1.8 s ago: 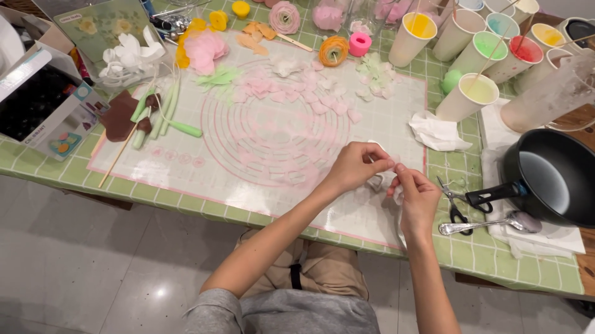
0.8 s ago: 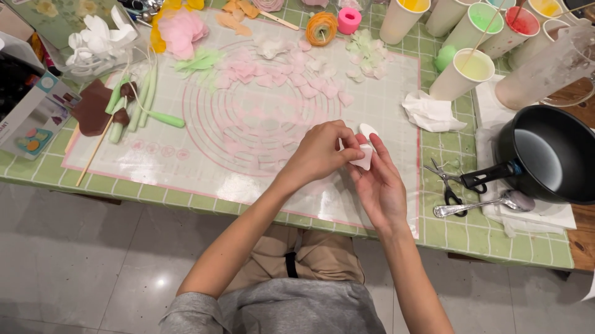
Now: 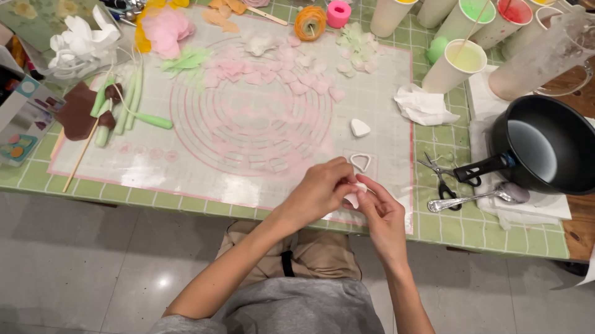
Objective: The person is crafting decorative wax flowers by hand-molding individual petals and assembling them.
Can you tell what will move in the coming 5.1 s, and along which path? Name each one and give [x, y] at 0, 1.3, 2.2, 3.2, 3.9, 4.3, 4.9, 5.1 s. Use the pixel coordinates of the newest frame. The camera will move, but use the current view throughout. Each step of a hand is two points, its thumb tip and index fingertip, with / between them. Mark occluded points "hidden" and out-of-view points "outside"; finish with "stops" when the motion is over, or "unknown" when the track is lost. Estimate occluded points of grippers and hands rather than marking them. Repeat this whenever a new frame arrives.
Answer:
white petal mold, convex half: [359, 127] [368, 137] [391, 165] [372, 164] [361, 179] [357, 183] [359, 181] [363, 178]
white petal mold, concave half: [354, 196] [387, 162] [389, 173] [372, 171] [362, 189] [355, 193] [356, 190] [363, 186]
thin pale pink wax petal: [355, 194] [386, 161] hidden hidden hidden hidden hidden hidden
left hand: [353, 186]/[352, 183] [370, 150]/[368, 114] [380, 172]/[379, 144] [363, 175]/[363, 156] [358, 183]/[355, 176] [355, 180]/[353, 179] [356, 178]/[353, 177] [358, 179]/[360, 174]
right hand: [362, 193]/[359, 174] [401, 166]/[393, 151] [395, 172]/[395, 153] [376, 172]/[377, 154] [368, 183]/[370, 183] [364, 187]/[369, 190] [362, 183]/[368, 187] [374, 180]/[377, 183]

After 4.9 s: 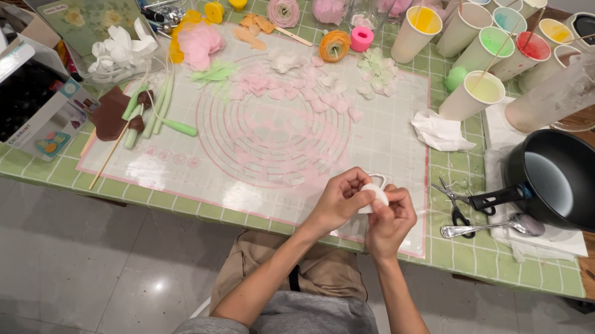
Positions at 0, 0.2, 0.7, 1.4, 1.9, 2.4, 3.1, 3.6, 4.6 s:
white petal mold, convex half: [374, 196] [378, 193] [377, 191] [390, 191] [384, 183] [361, 182] [356, 191] stops
white petal mold, concave half: [370, 204] [377, 201] [378, 200] [388, 198] [394, 186] [402, 184] [395, 190] [383, 199] [401, 213]
white petal-shaped outline cutter: [377, 181] [377, 181] [377, 181] [377, 181] [377, 181] [377, 181] [377, 181] [377, 181] [365, 169]
thin pale pink wax petal: hidden hidden hidden hidden hidden [402, 183] [391, 187] [305, 100] hidden
left hand: [370, 193]/[367, 192] [373, 194]/[375, 189] [374, 201]/[375, 186] [380, 198]/[374, 165] [382, 202]/[384, 175] [364, 198]/[362, 172] [385, 186]/[381, 181] [301, 99]/[294, 101] [367, 180]/[377, 152]
right hand: [376, 198]/[381, 203] [389, 196]/[391, 199] [386, 195]/[389, 199] [396, 194]/[398, 197] [403, 189]/[392, 181] [420, 191]/[401, 168] [409, 196]/[395, 181] [385, 191]/[378, 192] [384, 200]/[384, 199]

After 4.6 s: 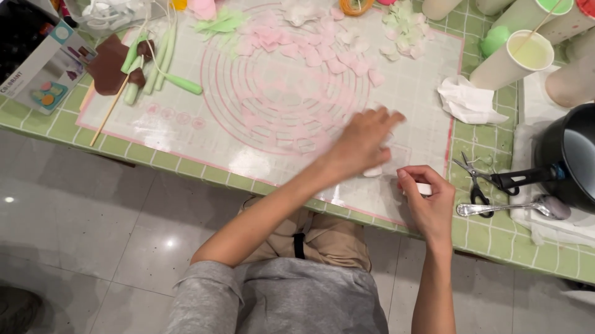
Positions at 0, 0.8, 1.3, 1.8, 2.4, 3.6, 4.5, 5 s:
white petal mold, concave half: [419, 188] [367, 163] [361, 155] [360, 156] [359, 154] [369, 155] [369, 157] [368, 161]
white petal-shaped outline cutter: [387, 140] [331, 156] [331, 150] [341, 135] hidden [344, 156] [340, 157] [329, 160]
left hand: [386, 151]/[401, 120] [327, 170]/[347, 128] [328, 164]/[331, 149] [332, 154]/[331, 153] [330, 154]/[329, 151] [331, 155]/[339, 150] [329, 163]/[341, 148] [322, 161]/[342, 145]
right hand: [402, 174]/[402, 172] [345, 167]/[344, 150] [342, 161]/[340, 148] [341, 160]/[342, 154] [337, 160]/[339, 155] [349, 166]/[350, 152] [348, 168]/[351, 156] [344, 176]/[346, 155]

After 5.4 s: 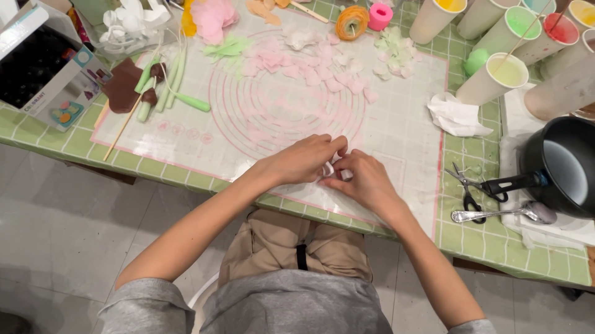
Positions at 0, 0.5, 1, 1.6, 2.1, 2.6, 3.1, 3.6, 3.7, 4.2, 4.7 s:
white petal mold, concave half: [345, 173] [344, 174] [367, 167] [410, 185] [426, 190] [435, 184] [422, 184] [399, 164] [394, 164] [393, 169] [409, 168]
white petal-shaped outline cutter: [328, 169] [331, 164] [339, 146] [371, 171] [395, 170] [410, 140] [403, 157] stops
thin pale pink wax petal: [335, 163] [337, 156] [339, 148] [373, 172] [398, 172] [439, 153] [426, 151] [398, 158] [396, 162] [394, 167] [411, 166]
left hand: [321, 171]/[340, 156] [319, 168]/[341, 156] [340, 149]/[339, 145] [376, 170]/[377, 168] [394, 165]/[393, 159] [406, 136]/[412, 133] [415, 143]/[415, 142] [394, 153]/[387, 156] [394, 159]/[385, 159] [394, 162]/[383, 159] [404, 160]/[396, 151]
right hand: [322, 186]/[333, 175] [328, 174]/[336, 170] [341, 163]/[342, 158] [381, 179]/[384, 166] [404, 176]/[398, 172] [440, 164]/[430, 162] [432, 167]/[423, 164] [417, 161]/[395, 148] [413, 162]/[392, 150] [409, 165]/[389, 153] [423, 168]/[409, 155]

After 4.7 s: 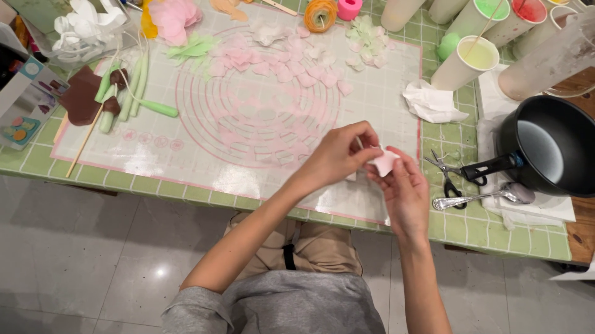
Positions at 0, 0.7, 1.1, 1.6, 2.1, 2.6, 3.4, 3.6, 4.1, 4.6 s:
white petal mold, convex half: [351, 176] [389, 167] [381, 161] [389, 166] [383, 162] [371, 175] [362, 184] [362, 189] [363, 188] [382, 189]
white petal mold, concave half: [384, 162] [388, 165] [390, 167] [388, 168] [386, 170] [371, 182] [365, 192] [364, 196] [364, 196] [383, 197]
left hand: [377, 155]/[369, 146] [384, 184]/[410, 139] [380, 179]/[393, 129] [379, 180]/[407, 141] [377, 175]/[377, 147] [367, 187]/[368, 168] [359, 195]/[362, 177] [361, 196]/[363, 183] [366, 188]/[362, 183] [378, 192]/[380, 182]
right hand: [398, 161]/[384, 149] [404, 166]/[389, 152] [402, 163]/[389, 150] [404, 165]/[389, 151] [385, 172]/[385, 152] [369, 185]/[374, 167] [370, 191]/[372, 187] [371, 194]/[373, 194] [375, 190]/[373, 193] [395, 191]/[390, 194]

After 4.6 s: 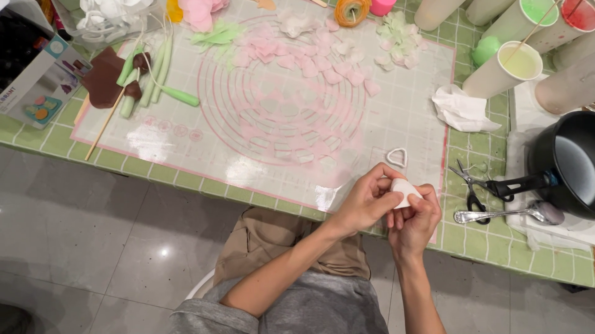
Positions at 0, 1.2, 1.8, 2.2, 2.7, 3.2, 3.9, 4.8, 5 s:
white petal mold, convex half: [404, 192] [403, 183] [375, 182] [375, 182] [375, 182] [375, 182] [375, 182] hidden hidden
white petal mold, concave half: [404, 200] [414, 184] [417, 191] [421, 187] [434, 186] [430, 188] hidden [409, 182] [409, 182]
thin pale pink wax petal: hidden hidden [416, 189] [401, 178] [346, 98] hidden hidden hidden hidden
left hand: [401, 195]/[403, 185] [407, 202]/[402, 174] [408, 188]/[412, 170] [396, 170]/[394, 164] [346, 109]/[348, 97] [279, 102]/[274, 82] [248, 109]/[235, 74] [274, 126]/[265, 126] [285, 133]/[279, 126]
right hand: [417, 195]/[411, 197] [419, 190]/[417, 168] [433, 195]/[413, 178] [433, 195]/[421, 175] [451, 184]/[439, 166] [422, 185]/[436, 166] [398, 175]/[407, 161] [320, 181]/[328, 166] [323, 173]/[328, 166]

